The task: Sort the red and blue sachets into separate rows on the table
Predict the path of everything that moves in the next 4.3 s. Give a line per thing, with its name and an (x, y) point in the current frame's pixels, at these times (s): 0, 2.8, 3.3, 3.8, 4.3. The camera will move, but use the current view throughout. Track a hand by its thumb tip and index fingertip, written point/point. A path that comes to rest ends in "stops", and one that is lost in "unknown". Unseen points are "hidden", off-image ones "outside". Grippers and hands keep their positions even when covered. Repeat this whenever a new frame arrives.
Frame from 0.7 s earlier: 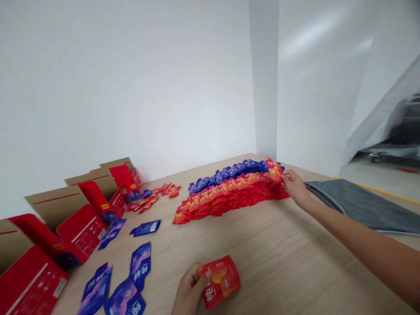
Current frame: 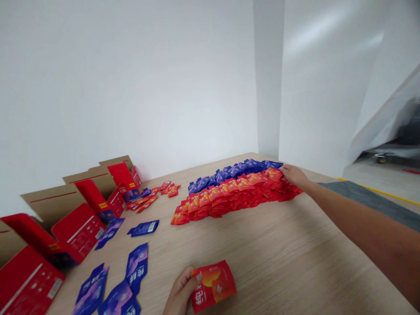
red sachet: (147, 203) (147, 203) (152, 201) (155, 213) (170, 269)
red sachet: hidden hidden hidden (130, 215) (127, 244)
blue sachet: (144, 228) (144, 228) (144, 228) (144, 228) (131, 275)
left hand: (202, 275)/(198, 283) (143, 226)/(137, 220) (152, 205)/(142, 198) (152, 219)/(151, 210) (150, 278)/(167, 258)
right hand: (281, 169)/(279, 172) (189, 261)/(189, 266) unknown

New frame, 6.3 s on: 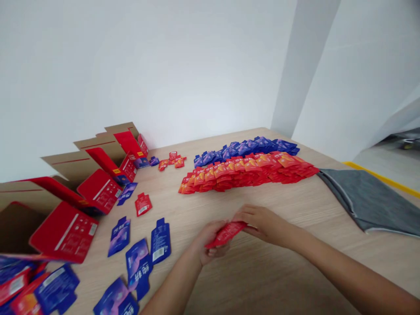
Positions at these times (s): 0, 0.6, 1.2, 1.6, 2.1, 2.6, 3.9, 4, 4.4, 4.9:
red sachet: (226, 234) (231, 206) (279, 156) hidden hidden hidden hidden hidden hidden hidden
red sachet: hidden hidden hidden hidden hidden (159, 181) (225, 231) (223, 229) (256, 166) hidden
red sachet: hidden hidden hidden hidden hidden (162, 202) (145, 227) stops
left hand: (228, 217)/(233, 234) (242, 217)/(238, 230) (195, 214)/(193, 229) (165, 184)/(164, 183) (182, 158)/(176, 155) (172, 193)/(169, 186) (238, 237)/(242, 246) (237, 239)/(238, 248) (218, 229)/(215, 245) (181, 224)/(177, 211)
right hand: (240, 228)/(233, 224) (238, 212)/(241, 219) (284, 154)/(286, 161) (236, 194)/(235, 190) unknown

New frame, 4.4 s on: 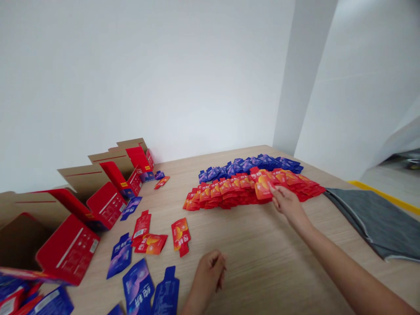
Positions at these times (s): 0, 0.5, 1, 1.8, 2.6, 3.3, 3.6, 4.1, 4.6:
red sachet: (180, 235) (183, 230) (222, 264) (226, 201) hidden hidden hidden hidden hidden
red sachet: (152, 244) (152, 244) (152, 244) (152, 244) (176, 239) (213, 226) (210, 234) (245, 182) hidden
left hand: (226, 250)/(223, 268) (186, 243)/(182, 229) (203, 261)/(216, 252) (201, 234)/(203, 254) (175, 245)/(185, 235) (206, 241)/(206, 235) (222, 241)/(217, 251) (165, 235)/(167, 241) (148, 229)/(139, 228)
right hand: (269, 189)/(271, 198) (271, 190)/(270, 186) (224, 249)/(225, 269) (231, 201)/(235, 210) (224, 234)/(221, 236) (224, 234)/(225, 244) (221, 243)/(220, 251) (250, 180)/(252, 190) (246, 201)/(245, 195)

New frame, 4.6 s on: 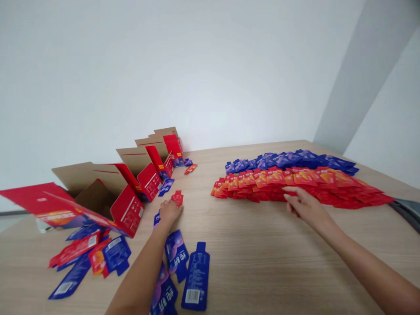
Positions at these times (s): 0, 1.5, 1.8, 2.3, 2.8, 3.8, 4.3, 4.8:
red sachet: (177, 199) (299, 167) (301, 172) hidden hidden hidden hidden hidden
red sachet: (191, 169) (191, 169) (191, 169) (191, 169) (199, 176) (302, 221) (333, 174) hidden
blue sachet: (163, 293) (163, 293) (163, 293) (163, 293) (163, 293) (163, 293) (163, 293) (166, 277)
left hand: (181, 206)/(173, 204) (254, 221)/(248, 218) (220, 212)/(218, 210) (191, 181)/(190, 177) (192, 183)/(195, 180) (306, 234)/(299, 237) (227, 234)/(225, 246) (185, 293)/(183, 259)
right hand: (285, 195)/(282, 190) (301, 172)/(302, 181) (306, 172)/(303, 176) unknown

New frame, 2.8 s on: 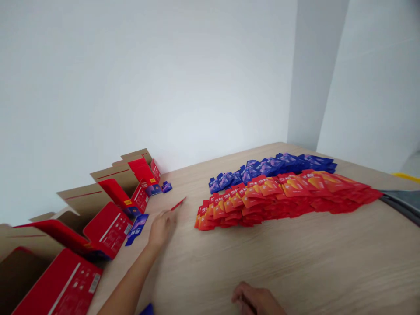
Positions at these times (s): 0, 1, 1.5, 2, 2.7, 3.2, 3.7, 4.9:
red sachet: (177, 206) (316, 275) (324, 180) hidden hidden hidden hidden hidden
red sachet: outside outside outside outside outside outside outside (194, 297)
blue sachet: outside outside outside outside (170, 300) (170, 300) (170, 300) hidden
left hand: (169, 217)/(174, 211) (330, 295)/(317, 291) outside outside unknown
right hand: (234, 308)/(233, 310) (321, 283)/(307, 287) (330, 178)/(334, 190) (307, 239)/(299, 235) outside/(232, 307) outside/(232, 305) outside outside

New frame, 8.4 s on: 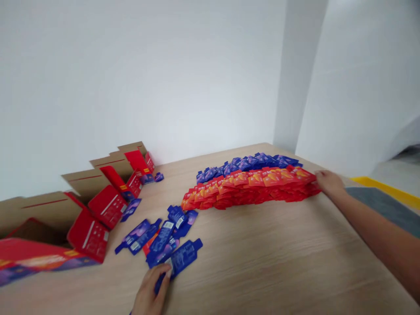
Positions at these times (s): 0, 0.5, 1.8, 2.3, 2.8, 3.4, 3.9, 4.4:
red sachet: (150, 244) (156, 239) (242, 232) (311, 167) hidden hidden hidden hidden
blue sachet: (182, 257) (183, 258) (183, 258) (183, 258) (183, 258) (187, 251) (198, 269) (220, 274)
blue sachet: (137, 314) (137, 314) hidden hidden (152, 307) (115, 294) (144, 274) (201, 260)
left hand: (169, 275)/(171, 269) (155, 249)/(156, 234) (251, 250)/(248, 247) unknown
right hand: (316, 174)/(312, 175) (284, 217)/(284, 211) (246, 242)/(247, 249) (315, 168)/(313, 174) (309, 179)/(305, 177) (194, 264)/(187, 246) (202, 268)/(196, 267) (219, 246)/(215, 226)

